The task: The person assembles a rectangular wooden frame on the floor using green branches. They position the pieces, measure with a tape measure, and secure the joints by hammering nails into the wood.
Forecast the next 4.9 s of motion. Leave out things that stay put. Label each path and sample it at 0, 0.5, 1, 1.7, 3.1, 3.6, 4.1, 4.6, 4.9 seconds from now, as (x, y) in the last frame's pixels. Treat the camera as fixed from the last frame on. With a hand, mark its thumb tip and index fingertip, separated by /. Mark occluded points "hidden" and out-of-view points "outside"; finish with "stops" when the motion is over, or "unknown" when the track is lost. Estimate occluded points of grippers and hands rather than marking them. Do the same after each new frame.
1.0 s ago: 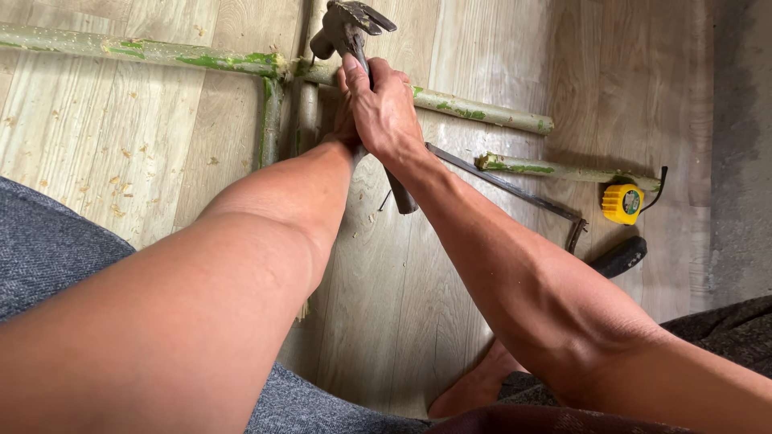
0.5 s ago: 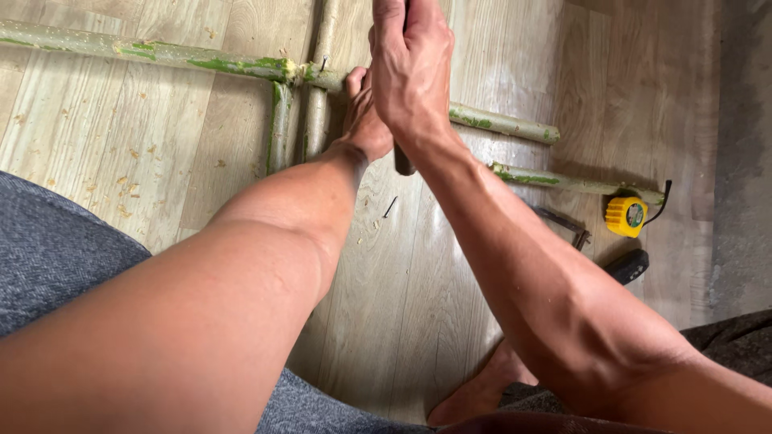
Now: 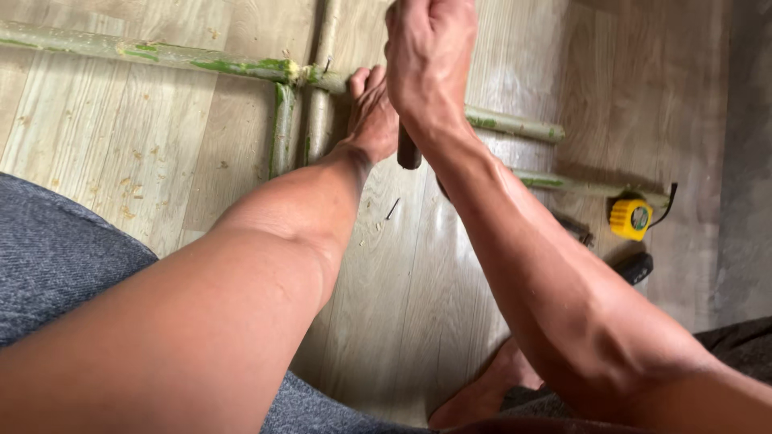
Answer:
claw hammer: (410, 54) (396, 67) (390, 97) (379, 95) (396, 61) (394, 66) (372, 81) (374, 87) (407, 62)
short green branch with a nail: (437, 108) (451, 113) (443, 109) (437, 86) (457, 66) (464, 61) (465, 60) (456, 59) (469, 74)
left hand: (423, 105)/(411, 92) (419, 112)/(408, 87) (400, 112)/(401, 102) (396, 100)/(393, 94) (407, 75)/(403, 47) (411, 76)/(398, 57) (406, 77)/(388, 63) (403, 85)/(386, 77) (426, 84)/(426, 65)
right hand: outside/(394, 36) outside/(374, 30) (400, 34)/(376, 77) (364, 38)/(362, 76) outside/(363, 27) outside/(370, 32) (332, 30)/(357, 55) (334, 34)/(363, 48) outside/(385, 31)

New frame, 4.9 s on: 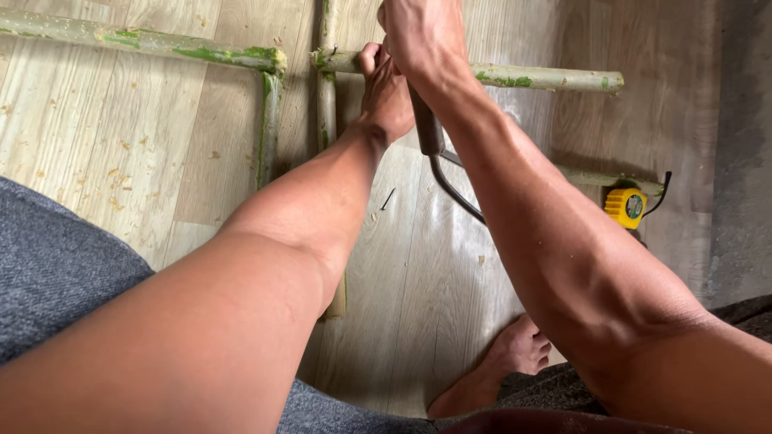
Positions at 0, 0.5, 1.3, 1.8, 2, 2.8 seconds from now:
claw hammer: (410, 60) (416, 68) (426, 56) (403, 74) (408, 73) hidden
short green branch with a nail: (473, 74) (466, 61) (481, 58) (469, 58) (481, 53) (483, 46)
left hand: (428, 83)/(429, 63) (410, 58)/(403, 44) (427, 67)/(416, 54) (413, 77)/(404, 61) (427, 72)/(424, 51) (440, 67)/(424, 40)
right hand: outside/(388, 27) (375, 1)/(384, 36) (386, 9)/(385, 8) (371, 14)/(382, 55) outside/(381, 29) unknown

